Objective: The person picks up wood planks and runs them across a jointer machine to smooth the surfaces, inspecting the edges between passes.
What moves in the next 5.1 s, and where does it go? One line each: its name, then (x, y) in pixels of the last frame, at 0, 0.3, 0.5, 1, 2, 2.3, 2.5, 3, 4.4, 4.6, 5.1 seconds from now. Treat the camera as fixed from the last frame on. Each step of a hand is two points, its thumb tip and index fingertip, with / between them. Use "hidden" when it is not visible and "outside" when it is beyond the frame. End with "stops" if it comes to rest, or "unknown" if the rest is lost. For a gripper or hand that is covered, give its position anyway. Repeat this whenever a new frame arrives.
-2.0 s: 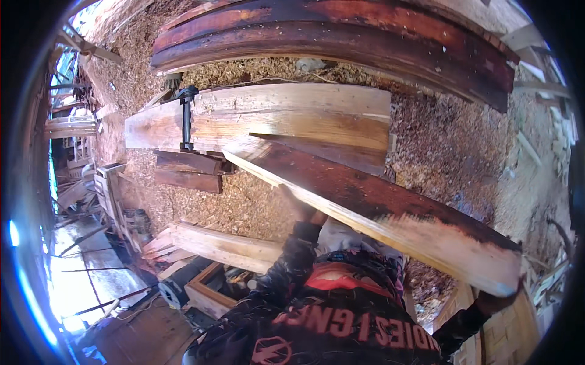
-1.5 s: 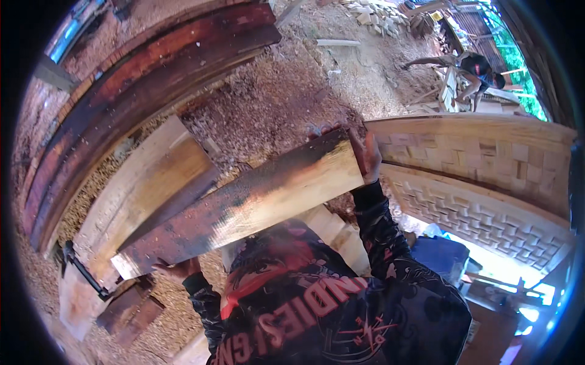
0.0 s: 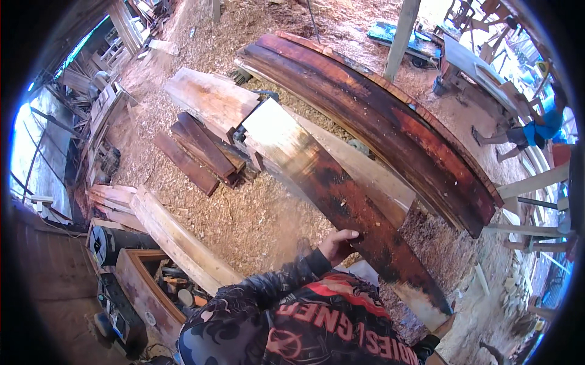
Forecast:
reddish-brown wood plank with pale planed faces: (343, 199) (344, 191) (357, 207) (363, 238) (327, 171) (320, 166) (317, 163) (310, 158) (292, 148) (290, 146) (284, 141)
left hand: (354, 234)/(360, 229) (362, 236)/(366, 225) (361, 225)/(364, 225) (365, 227)/(351, 231) (297, 141)/(285, 136) (291, 137)/(279, 132) (288, 136)/(276, 130) (281, 130)/(270, 125) (266, 121)/(257, 116) (264, 120)/(255, 115) (259, 116)/(251, 112)
right hand: (456, 313)/(454, 301) (451, 311)/(449, 299) (450, 311)/(448, 300) (441, 307)/(427, 305) (385, 236)/(391, 211) (379, 231)/(384, 205) (376, 229)/(380, 204) (367, 223)/(372, 199) (349, 211)/(352, 186) (347, 210)/(350, 184) (339, 202)/(343, 178)

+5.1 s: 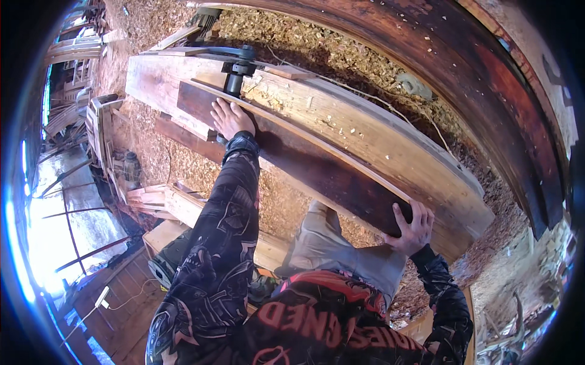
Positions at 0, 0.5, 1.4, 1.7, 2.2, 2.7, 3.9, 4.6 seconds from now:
reddish-brown wood plank with pale planed faces: (285, 148) (272, 142) (238, 121) (229, 115) (217, 111) (211, 105) (190, 97) (185, 92)
left hand: (232, 103)/(217, 98) (220, 98)/(207, 95) unknown
right hand: (389, 234)/(395, 204) (375, 225)/(380, 194) (323, 194)/(326, 163) (308, 184)/(311, 154) (284, 170)/(284, 140) (266, 160)/(266, 131) (216, 133)/(220, 106) (206, 121)/(205, 98)

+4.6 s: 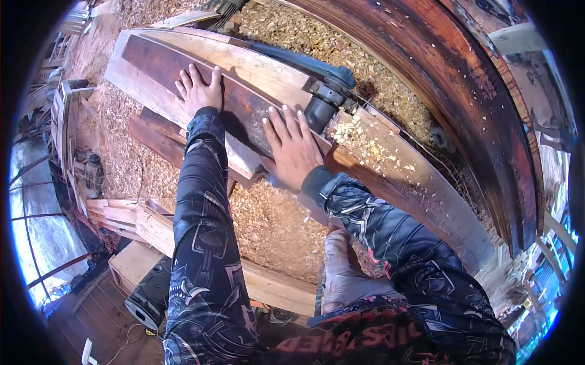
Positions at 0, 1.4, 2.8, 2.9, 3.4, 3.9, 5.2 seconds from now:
reddish-brown wood plank with pale planed faces: (224, 99) (184, 74) outside outside outside outside (233, 290)
left hand: (219, 68)/(190, 64) (187, 186)/(183, 176) outside outside outside outside outside/(271, 358)
right hand: (264, 153)/(268, 119) (241, 120)/(233, 77) outside outside outside outside (205, 240)/(206, 236)

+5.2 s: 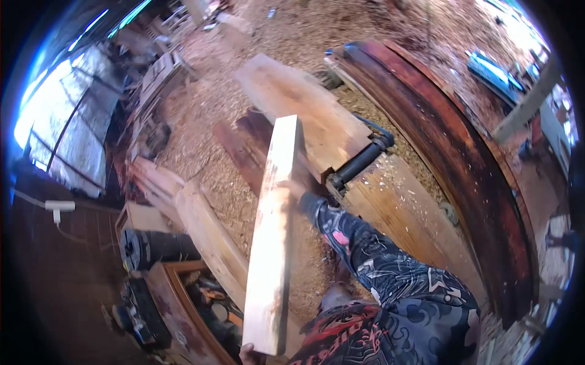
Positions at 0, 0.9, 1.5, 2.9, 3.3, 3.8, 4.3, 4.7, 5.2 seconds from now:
reddish-brown wood plank with pale planed faces: (274, 228) (439, 302) (431, 292) (401, 227) (390, 210) (377, 194) (362, 175) (351, 162) (338, 149)
left hand: (247, 340)/(249, 331) (383, 219)/(380, 225) (438, 287)/(424, 275) (378, 192)/(361, 184) (364, 176)/(347, 169) (348, 159)/(332, 153) (335, 144)/(320, 138) (326, 133)/(313, 129) (314, 122)/(304, 119)
right hand: (280, 184)/(276, 188) (453, 325)/(448, 324) (466, 354)/(474, 346) (430, 293)/(435, 274) (423, 277)/(426, 259) (415, 259)/(415, 239) (401, 244)/(403, 222) (391, 232)/(394, 208) (376, 215)/(379, 190)

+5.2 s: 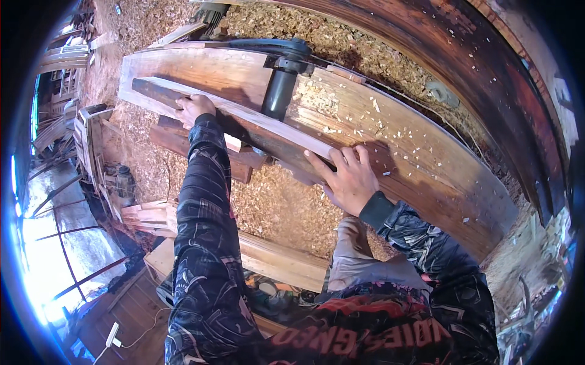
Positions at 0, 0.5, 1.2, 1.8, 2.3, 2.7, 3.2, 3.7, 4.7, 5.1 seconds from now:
reddish-brown wood plank with pale planed faces: (229, 117) (209, 107) (193, 102) (182, 95) (171, 89) (162, 109) (161, 212) (184, 356) (181, 347) (223, 239)
left hand: (192, 96)/(183, 100) (178, 88)/(171, 92) (167, 82)/(160, 87) (161, 78)/(153, 85) (156, 70)/(145, 78) (190, 118)/(168, 127) (166, 216)/(176, 203) (149, 324)/(164, 312) (145, 309)/(159, 294) (228, 237)/(247, 220)
right hand: (327, 182)/(310, 152) (296, 167)/(276, 133) (267, 146)/(243, 118) (247, 134)/(223, 107) (226, 123)/(209, 100) (204, 166)/(198, 145) (225, 272)/(214, 263) outside outside (350, 328)/(317, 303)

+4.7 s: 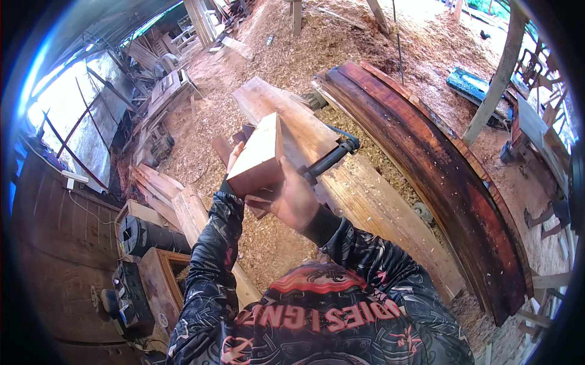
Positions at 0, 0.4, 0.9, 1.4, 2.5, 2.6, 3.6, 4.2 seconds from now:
reddish-brown wood plank with pale planed faces: (259, 153) (292, 163) (261, 132) (236, 104) (212, 64) (216, 58) (204, 31) (200, 32)
left hand: (244, 141)/(267, 141) (275, 181)/(284, 188) (228, 261)/(229, 265) (180, 198)/(183, 201) (170, 114)/(172, 116) (182, 91)/(183, 93) (192, 74)/(193, 76) (185, 75)/(186, 76)
right hand: (285, 157)/(259, 161) (339, 196)/(320, 199) (292, 168)/(294, 173) (249, 123)/(253, 128) (216, 52)/(223, 49) (218, 48)/(224, 44) (206, 27)/(208, 24) (212, 35)/(214, 35)

